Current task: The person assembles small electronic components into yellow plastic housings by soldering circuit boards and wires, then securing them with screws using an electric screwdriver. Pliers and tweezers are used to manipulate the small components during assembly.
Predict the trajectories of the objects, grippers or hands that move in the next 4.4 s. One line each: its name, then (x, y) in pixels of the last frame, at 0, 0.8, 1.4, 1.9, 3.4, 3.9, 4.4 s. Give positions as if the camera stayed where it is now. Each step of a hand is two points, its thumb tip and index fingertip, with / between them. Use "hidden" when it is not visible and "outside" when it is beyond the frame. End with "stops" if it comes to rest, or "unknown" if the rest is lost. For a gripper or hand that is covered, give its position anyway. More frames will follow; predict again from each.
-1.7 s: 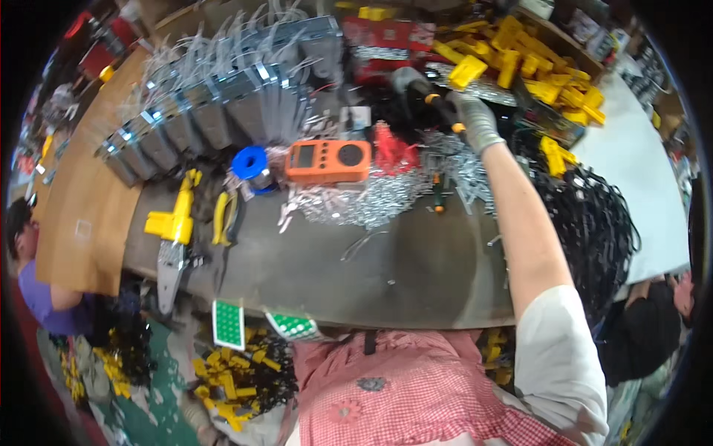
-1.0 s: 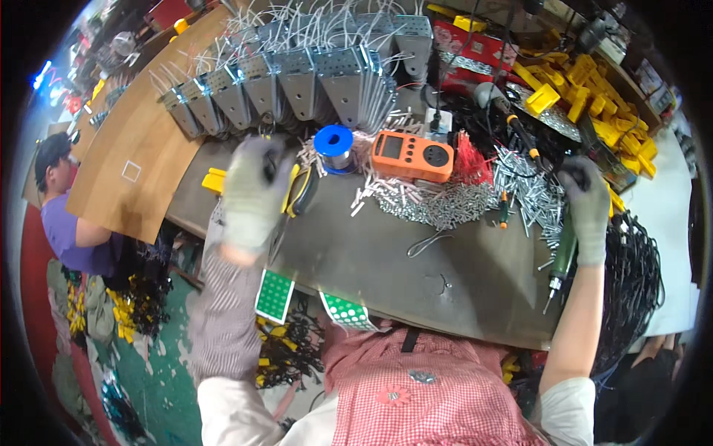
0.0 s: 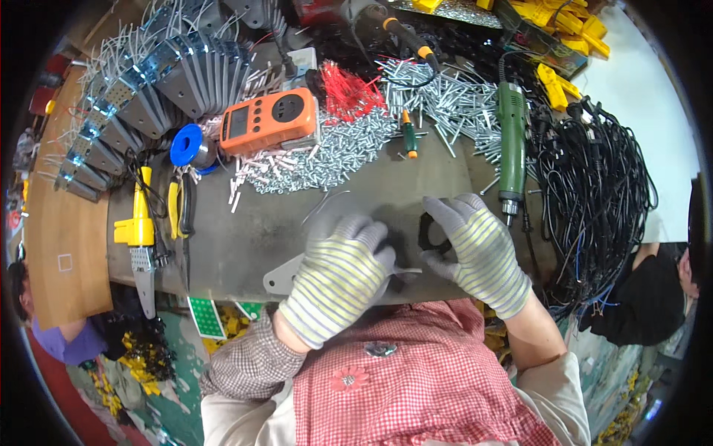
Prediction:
grey metal heating plate with white wires: (317, 269) (305, 280) (344, 270) (341, 271) (326, 274) stops
black ring spacer: (433, 232) (370, 253) hidden hidden hidden hidden hidden
yellow T-shaped plastic housing: (554, 86) (554, 86) (554, 86) (559, 85) (328, 200) (351, 218) (345, 224)
left hand: (378, 284)/(389, 249) (348, 294)/(342, 260) (378, 284)/(381, 233) (380, 287)/(383, 238) (300, 256)/(275, 216) (314, 266)/(299, 225) (331, 270)/(313, 236)
right hand: (436, 253)/(432, 201) (388, 278)/(369, 211) (434, 230)/(431, 219) (555, 96)/(550, 84) (441, 144)/(439, 125) (387, 188)/(405, 131) (388, 190)/(400, 152)

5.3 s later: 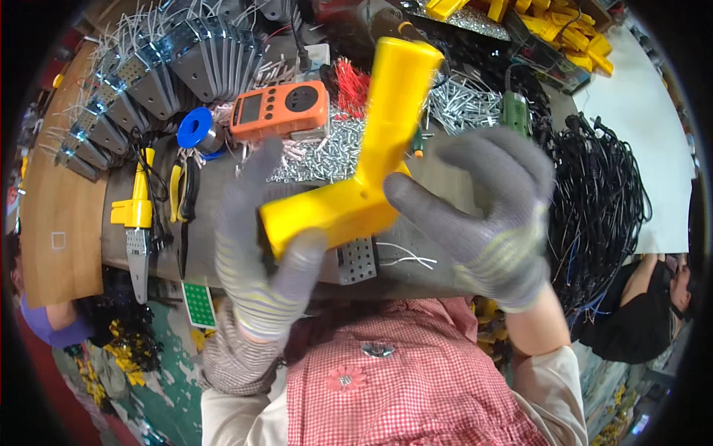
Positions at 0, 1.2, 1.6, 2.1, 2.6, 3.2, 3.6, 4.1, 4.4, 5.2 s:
grey metal heating plate with white wires: (340, 262) (328, 252) (332, 239) (338, 243) (339, 237) (309, 236) (309, 236) (309, 236) (312, 235) (320, 249)
yellow T-shaped plastic housing: (368, 195) (374, 224) (376, 225) stops
green electric screwdriver: (516, 139) (516, 139) (516, 139) (556, 150) (503, 198) stops
left hand: (326, 232)/(294, 158) (363, 278)/(354, 186) (361, 276)/(359, 171) (368, 274)/(372, 174) (368, 276)/(373, 179) (316, 244)/(305, 195) (253, 198)/(248, 193) (329, 244)/(320, 235) (340, 247)/(332, 238) (340, 250)/(339, 230)
right hand: (413, 222)/(388, 197) (410, 249)/(404, 219) (448, 211)/(457, 174) (558, 177)/(545, 135) (554, 177)/(528, 160) (558, 181)/(534, 160) stops

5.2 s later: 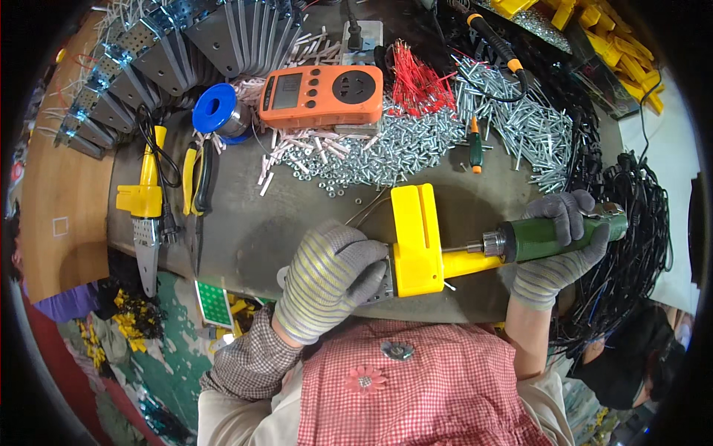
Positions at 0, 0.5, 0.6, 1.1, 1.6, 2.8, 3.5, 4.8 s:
grey metal heating plate with white wires: (359, 277) (359, 281) (355, 274) (355, 274) (355, 274) (347, 262) (345, 269) (335, 272)
yellow T-shaped plastic housing: (421, 255) (421, 255) (421, 255) (421, 255) (421, 255) (412, 258) (419, 260) (400, 289)
green electric screwdriver: (556, 233) (560, 238) (576, 255) (561, 278) (554, 273) (568, 260) (548, 145) (548, 145)
black power cord with blue and brown leads: hidden hidden hidden hidden hidden hidden (564, 227) (480, 303)
left hand: (376, 270)/(380, 251) (369, 259)/(375, 247) (354, 240)/(355, 227) (344, 213)/(347, 207) (373, 297)/(370, 295) (370, 295)/(372, 292) (344, 290)/(338, 245) (274, 191)/(269, 187)
right hand: (609, 227)/(592, 207) (617, 235)/(600, 205) (627, 254)/(614, 221) (611, 279)/(597, 254) (604, 270)/(589, 252) (616, 254)/(594, 222) (568, 236)/(580, 200) (453, 316)/(454, 289)

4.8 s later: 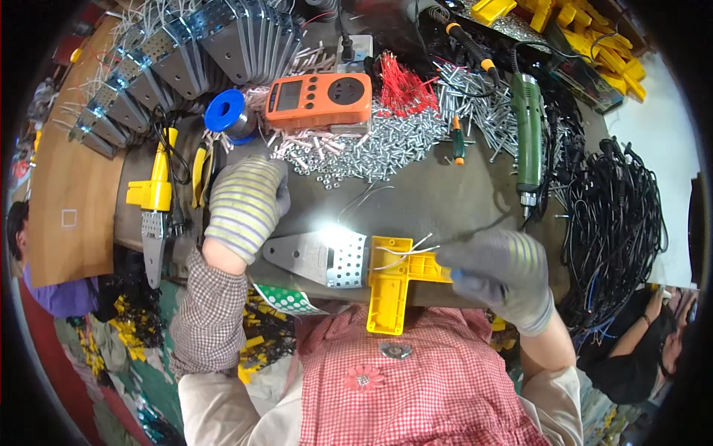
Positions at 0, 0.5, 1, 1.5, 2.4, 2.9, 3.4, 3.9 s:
black power cord with blue and brown leads: (468, 274) (468, 246) (477, 250) (468, 257) (460, 252) (465, 266) stops
small white insulating sleeve: hidden (362, 230) (412, 240) (423, 248) hidden hidden hidden hidden
small white insulating sleeve: hidden hidden hidden hidden hidden (423, 241) (428, 244) (436, 270)
left hand: (280, 185)/(275, 181) (372, 238)/(370, 222) (396, 251)/(399, 237) (406, 254)/(405, 241) (260, 165)/(255, 156) (406, 253)/(409, 233) (412, 258)/(412, 243) (425, 280)/(424, 268)
right hand: (443, 287)/(442, 262) (433, 250)/(433, 240) (434, 250)/(433, 241) (437, 252)/(434, 233) (438, 253)/(438, 242) (431, 260)/(438, 244) (436, 263)/(444, 249) (454, 271)/(452, 235)

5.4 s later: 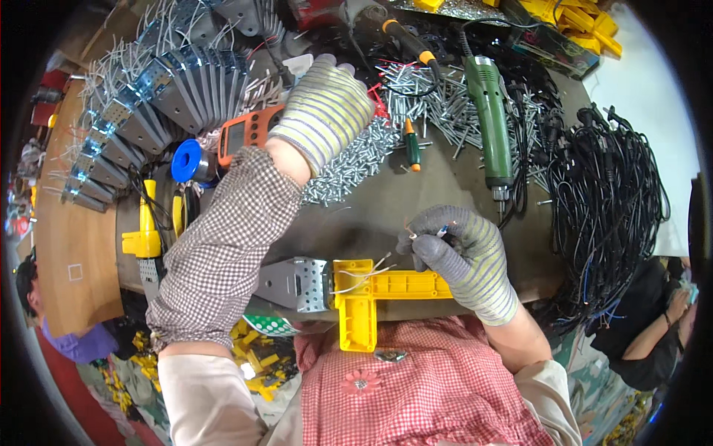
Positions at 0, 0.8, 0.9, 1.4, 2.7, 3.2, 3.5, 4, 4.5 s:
black power cord with blue and brown leads: (446, 234) (442, 195) (444, 200) (453, 252) (450, 253) (439, 266) (444, 286) (442, 294) (443, 294)
small white insulating sleeve: (413, 236) (422, 201) (424, 205) hidden (426, 259) hidden hidden hidden hidden
small white insulating sleeve: (441, 232) hidden hidden hidden hidden hidden hidden (427, 307) hidden
red indicator light with red leads: (374, 95) (363, 176) (360, 181) (339, 258) (376, 280) (377, 274) (368, 272) hidden hidden
left hand: (351, 109)/(348, 106) (357, 188)/(350, 174) (355, 194)/(347, 180) (325, 267)/(318, 263) (374, 288)/(366, 277) (369, 283)/(367, 274) (369, 281)/(361, 270) (377, 283)/(373, 277) (365, 298)/(362, 288)
right hand: (418, 242)/(411, 236) (384, 200)/(381, 186) (385, 204)/(383, 190) (397, 259)/(402, 249) (401, 272)/(398, 264) (400, 278)/(401, 255) (396, 280)/(393, 268) (396, 285)/(399, 278) (395, 298)/(391, 290)

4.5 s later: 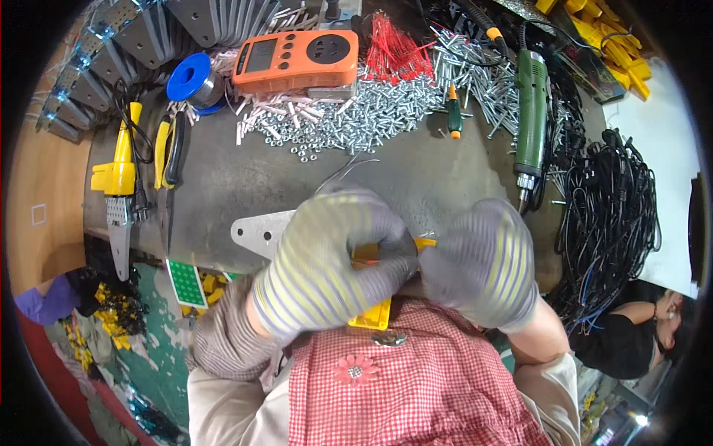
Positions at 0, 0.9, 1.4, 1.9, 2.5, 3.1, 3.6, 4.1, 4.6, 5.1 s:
black power cord with blue and brown leads: (473, 273) (474, 272) (470, 284) (470, 284) (470, 284) (470, 284) (469, 264) (466, 256) (453, 271) hidden
red indicator light with red leads: hidden hidden (398, 279) (402, 280) (409, 275) (406, 281) (399, 287) (397, 296) (399, 291) (401, 285)
left hand: (392, 268)/(391, 256) (397, 274)/(397, 253) (360, 297)/(369, 289) (392, 279)/(392, 266) (398, 256)/(397, 237) (403, 252)/(402, 241) (391, 252)/(394, 240) (400, 258)/(401, 247) (393, 265)/(394, 253) (391, 245)/(382, 230)
right hand: (425, 272)/(426, 262) (440, 257)/(443, 247) (413, 248)/(420, 222) (430, 245)/(434, 229) (429, 240)/(432, 226) (488, 255)/(493, 242) (431, 257)/(435, 242) (437, 253)/(447, 244) (428, 266)/(429, 252) (442, 248)/(452, 226)

